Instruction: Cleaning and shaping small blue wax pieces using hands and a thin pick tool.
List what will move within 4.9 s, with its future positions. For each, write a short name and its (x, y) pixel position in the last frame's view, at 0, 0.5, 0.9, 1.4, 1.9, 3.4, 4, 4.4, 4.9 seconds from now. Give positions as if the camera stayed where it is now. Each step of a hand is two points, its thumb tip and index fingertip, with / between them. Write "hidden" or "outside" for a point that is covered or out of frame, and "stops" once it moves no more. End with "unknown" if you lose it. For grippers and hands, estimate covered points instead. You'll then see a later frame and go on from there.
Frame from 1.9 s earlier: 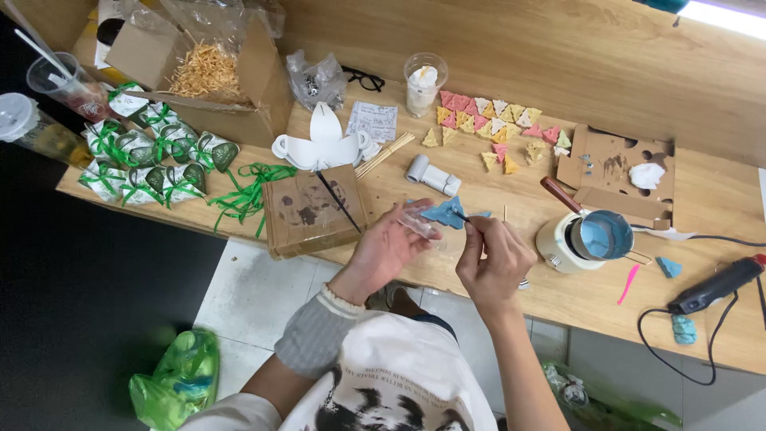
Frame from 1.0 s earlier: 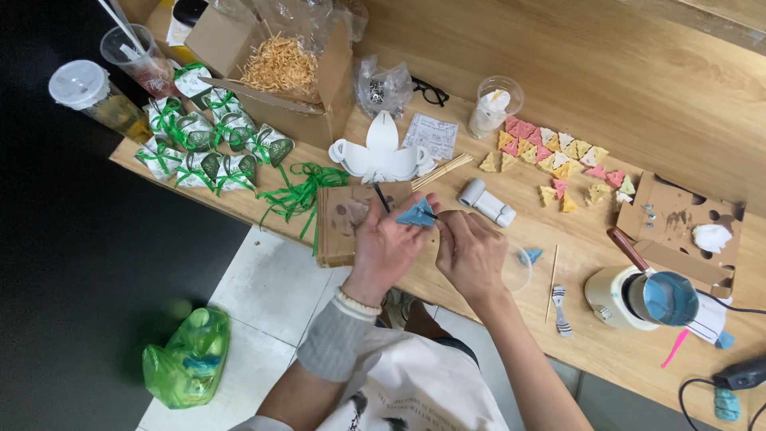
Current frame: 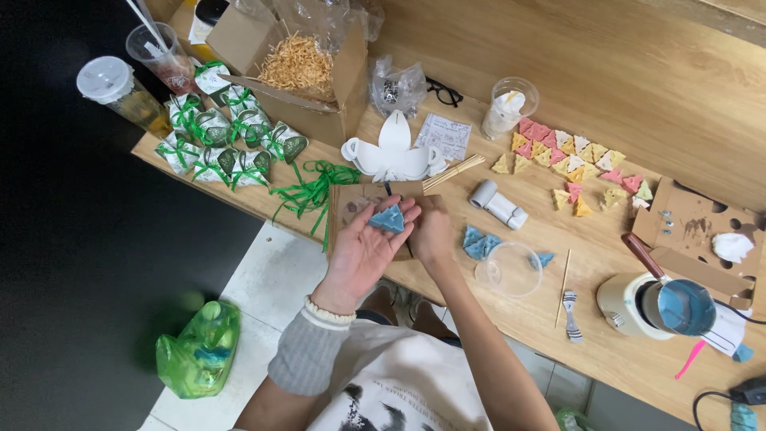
blue triangular wax piece: (388, 219) (503, 256) (540, 272) (542, 269) (516, 264) (351, 220) (487, 262) (504, 261) (512, 265)
thin black brush-like pick: (407, 237) (400, 218) stops
blade with striped wrapping: (572, 317) (572, 317) (572, 317) (572, 317) (572, 317) (572, 317) (567, 313) (573, 316) (600, 318)
left hand: (365, 205)/(395, 197) (495, 224)/(520, 243) (539, 244)/(555, 263) (545, 239)/(558, 260) (511, 240)/(522, 254) (326, 205)/(356, 209) (474, 246)/(492, 246) (491, 243)/(507, 247) (503, 251)/(518, 250)
right hand: (414, 214)/(412, 203) (517, 268)/(522, 252) (554, 279)/(559, 272) (590, 278)/(595, 284) (597, 282)/(581, 294) (513, 231)/(514, 228) (567, 328)/(580, 319) (572, 331)/(584, 318) (603, 330)/(605, 316)

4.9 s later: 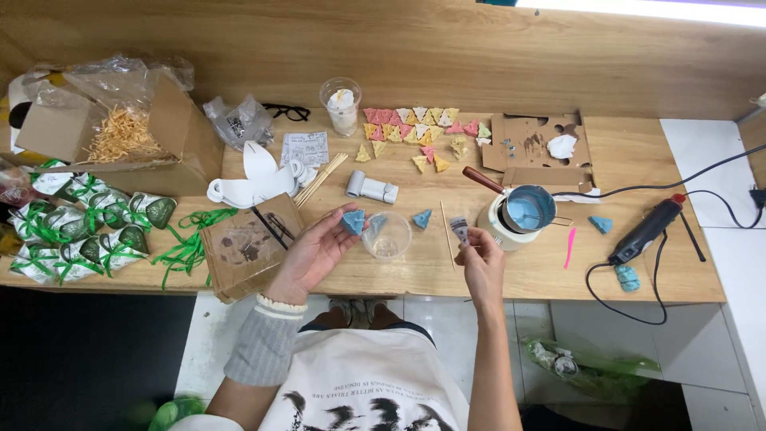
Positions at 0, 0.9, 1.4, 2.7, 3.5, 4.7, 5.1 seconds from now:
blue triangular wax piece: (353, 221) (353, 216) (375, 221) (379, 225) (380, 224) (386, 216) (384, 216)
blade with striped wrapping: (462, 236) (418, 223) (397, 203) (411, 214) stops
left hand: (337, 213)/(356, 208) (333, 198)/(362, 198) (361, 201)/(381, 207) (372, 205)/(390, 212) (370, 204)/(388, 212) (375, 197)/(396, 204) (373, 198)/(391, 202)
right hand: (464, 244)/(463, 232) (424, 219)/(429, 219) (401, 205)/(400, 204) (413, 217)/(413, 216) (418, 218)/(416, 219) (408, 212)/(409, 211) (414, 216)/(413, 215)

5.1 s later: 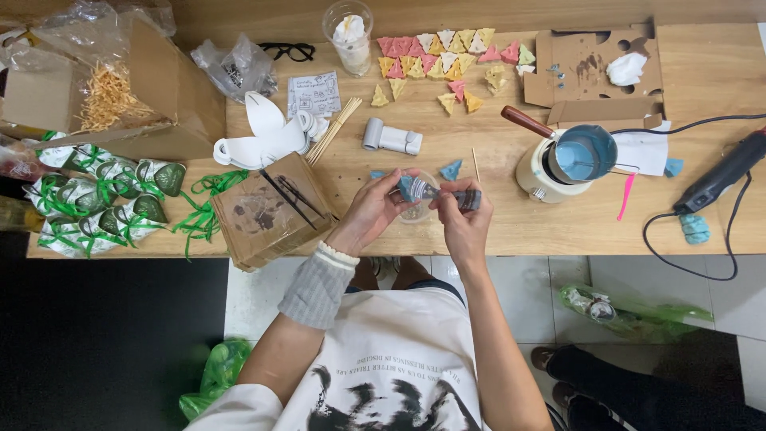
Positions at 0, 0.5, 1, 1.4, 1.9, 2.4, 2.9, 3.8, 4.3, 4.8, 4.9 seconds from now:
left hand: (393, 170)/(416, 172) (394, 165)/(419, 168) (395, 167)/(419, 170) (386, 163)/(410, 164) (387, 162)/(411, 163) (396, 177)/(411, 170) (398, 178)/(412, 169) (406, 179)/(418, 167) stops
right hand: (444, 191)/(443, 190) (442, 186)/(442, 186) (443, 186)/(442, 185) (443, 196)/(441, 196) (447, 194)/(445, 196) (442, 200)/(447, 199) (431, 204)/(435, 214) (441, 188)/(447, 204) stops

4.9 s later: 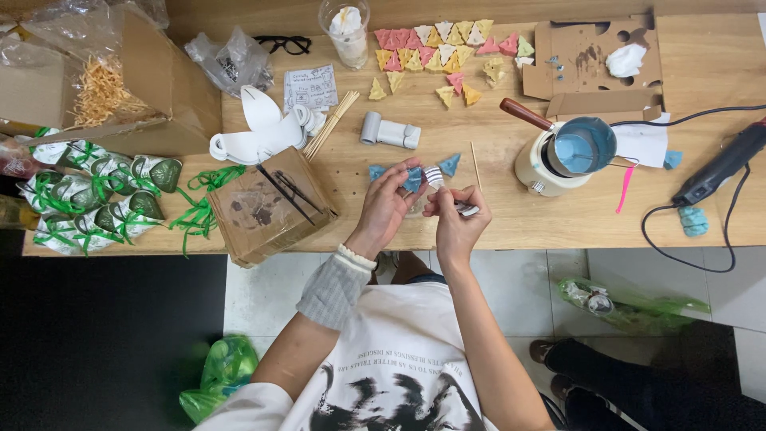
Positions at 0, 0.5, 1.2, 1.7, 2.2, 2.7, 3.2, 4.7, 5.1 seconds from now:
blade with striped wrapping: (449, 195) (442, 199) (437, 206) (437, 204) (463, 196) (468, 192) (496, 195) (466, 212) (466, 217)
right hand: (444, 185)/(450, 199) (437, 191)/(442, 205) (432, 199)/(439, 211) (434, 199)/(438, 208) (460, 196)/(457, 195) (466, 193)/(462, 193) (511, 195)/(502, 192) (461, 208)/(459, 209) (462, 217)/(460, 216)

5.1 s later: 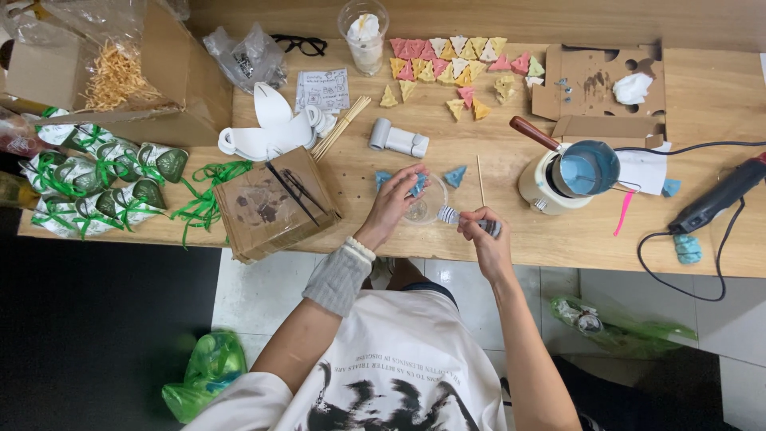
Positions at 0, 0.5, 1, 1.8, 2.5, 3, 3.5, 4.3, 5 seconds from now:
blue triangular wax piece: (418, 184) (422, 184) (423, 185) (424, 183) (428, 184) (424, 181) (378, 187) (400, 185) (397, 190)
thin black brush-like pick: (293, 194) (293, 194) (293, 194) (293, 194) (293, 194) (293, 194) (293, 194) (265, 175) (420, 163)
blade with striped wrapping: (469, 221) (472, 229) (473, 215) (471, 217) (483, 227) (517, 236) (501, 229) (510, 230) (510, 230)
left hand: (412, 177)/(423, 166) (420, 175)/(432, 167) (421, 173)/(434, 168) (420, 174)/(433, 168) (426, 176)/(437, 169) (419, 171)/(434, 163) (363, 173)/(385, 169) (385, 168)/(404, 165) (385, 172)/(398, 166)
right hand: (465, 221)/(463, 220) (466, 228)/(464, 227) (470, 216)/(468, 215) (465, 215)/(463, 216) (480, 226)/(480, 225) (526, 231)/(522, 234) (506, 231)/(507, 229) (269, 204)/(270, 202) (412, 172)/(411, 136)

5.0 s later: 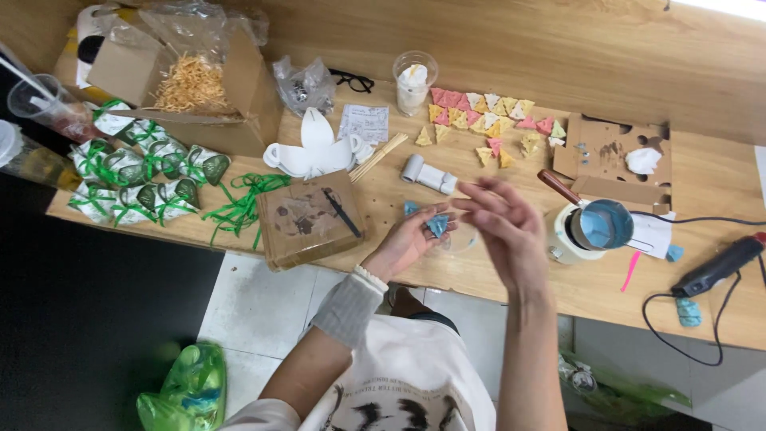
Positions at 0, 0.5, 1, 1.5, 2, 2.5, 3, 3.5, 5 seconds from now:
blue triangular wax piece: (437, 225) (457, 221) (458, 220) (455, 221) (451, 223) (455, 226) (458, 226) stops
thin black brush-like pick: (479, 204) (497, 243) (501, 236) (503, 235) (507, 236) stops
left hand: (429, 208)/(440, 204) (456, 208)/(467, 203) (459, 207)/(468, 201) (453, 205)/(464, 199) (453, 203)/(464, 207) (459, 202)/(469, 214) (464, 203)/(472, 215) (465, 201)/(475, 215) (477, 212)/(484, 215)
right hand: (480, 210)/(478, 179) (499, 238)/(490, 238) (502, 229)/(497, 229) (507, 229)/(502, 229) (510, 231)/(503, 227) (504, 238)/(499, 235) (509, 240)/(503, 237) (499, 242)/(497, 234) (512, 240)/(507, 235)

